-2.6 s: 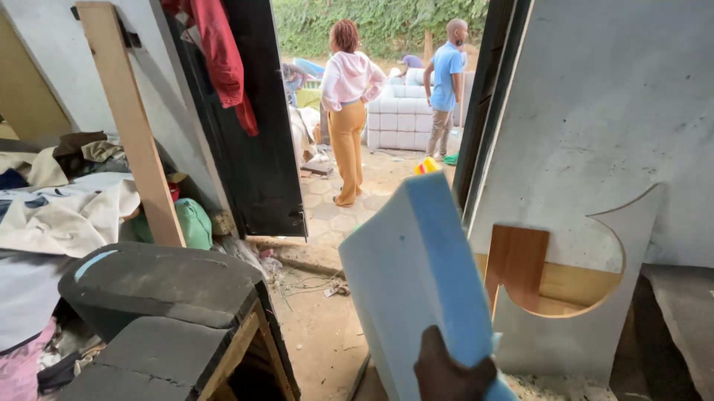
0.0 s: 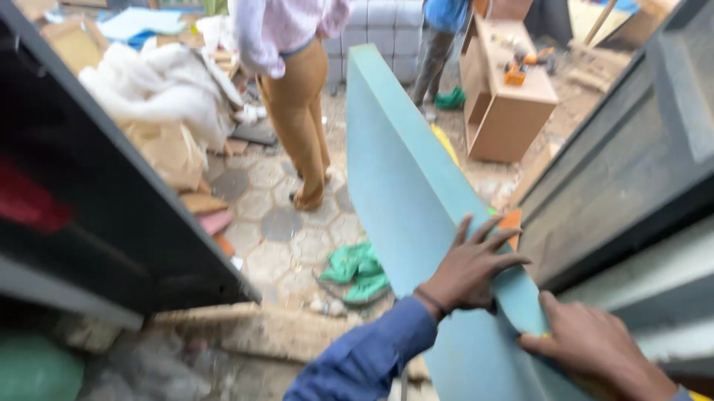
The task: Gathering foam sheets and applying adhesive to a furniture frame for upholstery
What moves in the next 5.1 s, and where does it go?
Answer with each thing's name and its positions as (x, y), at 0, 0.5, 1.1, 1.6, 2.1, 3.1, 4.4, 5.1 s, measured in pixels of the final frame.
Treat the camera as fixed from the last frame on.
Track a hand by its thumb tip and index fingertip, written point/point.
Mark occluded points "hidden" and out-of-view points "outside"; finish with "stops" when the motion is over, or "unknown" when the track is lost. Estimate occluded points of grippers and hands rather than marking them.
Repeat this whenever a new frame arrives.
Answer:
light blue foam slab: (430, 212) (427, 110) (424, 40) outside outside outside outside outside
left hand: (486, 295)/(528, 261) (481, 153)/(433, 164) (450, 69)/(433, 87) outside outside outside outside outside

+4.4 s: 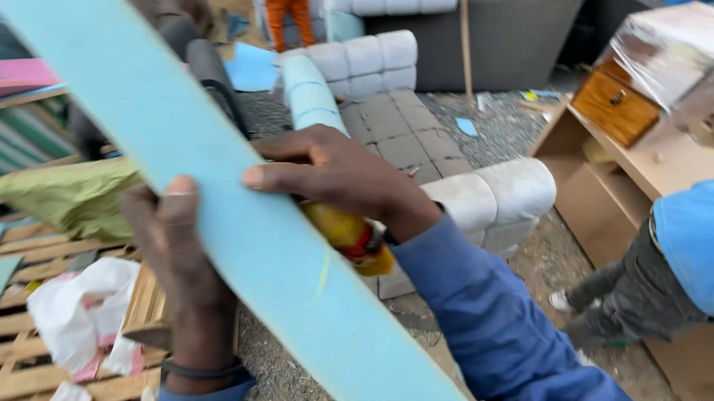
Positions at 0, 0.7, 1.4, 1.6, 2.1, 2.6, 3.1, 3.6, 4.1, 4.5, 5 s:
light blue foam slab: (229, 206) (156, 64) (201, 13) (212, 11) (214, 1) outside outside outside outside outside outside
plastic bottle of yellow glue: (348, 236) (203, 68) (222, 14) (231, 11) outside outside outside outside outside outside outside
left hand: (180, 185)/(170, 191) (110, 11)/(118, 37) outside/(182, 4) outside/(197, 2) outside outside outside outside outside outside outside
right hand: (248, 178)/(223, 171) (142, 13)/(144, 30) outside outside outside outside outside outside outside outside outside

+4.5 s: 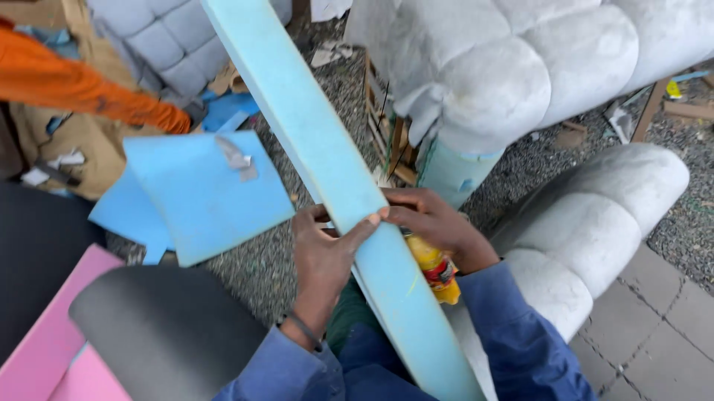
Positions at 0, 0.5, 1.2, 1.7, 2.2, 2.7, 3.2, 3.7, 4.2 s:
light blue foam slab: (351, 200) outside outside outside outside outside outside outside outside
plastic bottle of yellow glue: (435, 267) (366, 64) outside outside outside outside outside outside outside
left hand: (376, 212)/(329, 210) (335, 8)/(315, 32) outside outside outside outside outside outside outside
right hand: (377, 212)/(362, 196) (331, 19)/(325, 23) outside outside outside outside outside outside outside

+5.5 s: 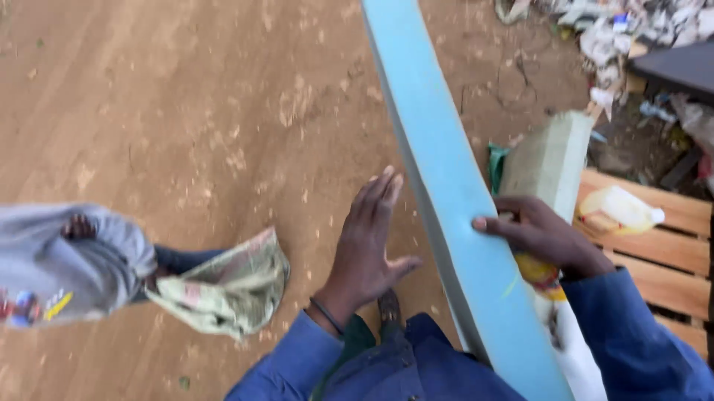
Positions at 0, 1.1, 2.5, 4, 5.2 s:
light blue foam slab: (463, 212) outside outside outside outside
plastic bottle of yellow glue: (540, 274) outside outside outside outside
left hand: (424, 260)/(398, 179) outside outside outside outside
right hand: (474, 222)/(464, 219) outside outside outside outside

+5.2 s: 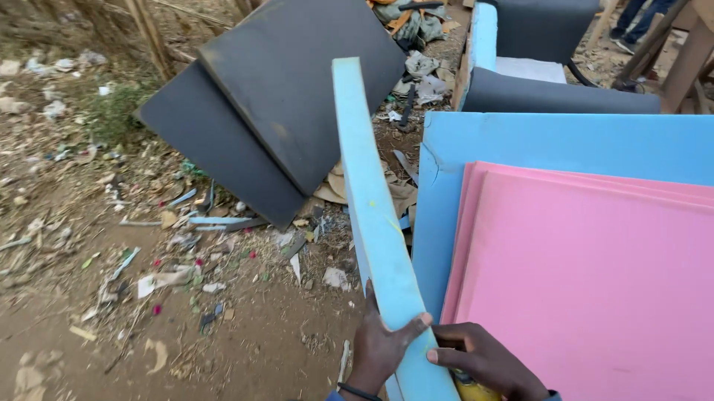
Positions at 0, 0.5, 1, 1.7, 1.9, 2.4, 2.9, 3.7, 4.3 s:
light blue foam slab: (385, 245) (371, 98) (385, 15) outside outside outside outside outside outside
plastic bottle of yellow glue: (477, 391) (429, 206) (407, 90) (443, 15) (455, 3) (488, 15) (516, 27) (491, 14) (507, 38)
left hand: (427, 314)/(369, 280) (387, 138)/(372, 129) (396, 44)/(382, 43) outside outside outside (481, 23)/(476, 25) (486, 21)/(496, 22) (506, 40)/(511, 40)
right hand: (424, 350)/(414, 354) (407, 172)/(403, 170) (400, 64)/(399, 68) outside/(459, 0) outside outside/(521, 9) (539, 12)/(549, 24) (509, 1)/(516, 18) (529, 109)/(538, 117)

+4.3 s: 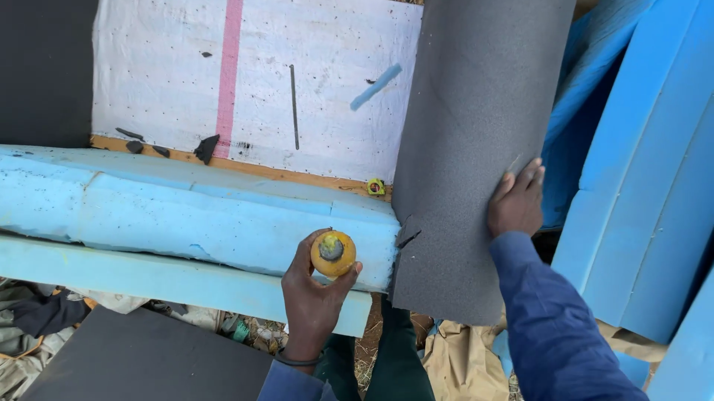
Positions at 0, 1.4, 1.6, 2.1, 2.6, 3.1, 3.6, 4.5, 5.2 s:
light blue foam slab: (167, 278) (167, 278) (167, 278) (167, 278) (167, 278) (151, 271) (165, 261) outside hidden
plastic bottle of yellow glue: (332, 254) (288, 269) (315, 273) (396, 253) (452, 221) (424, 226) (340, 288) outside hidden
left hand: (357, 264)/(331, 234) (316, 277)/(277, 246) (338, 282)/(309, 247) (371, 288)/(320, 233) (331, 242)/(293, 223) (180, 257)/(135, 307) (150, 241)/(133, 284) outside unknown
right hand: (510, 175)/(538, 161) (485, 281)/(492, 297) (401, 277)/(375, 285) (403, 235)/(385, 226) (464, 207)/(450, 197) (433, 210)/(424, 202) (342, 278)/(344, 265) outside unknown

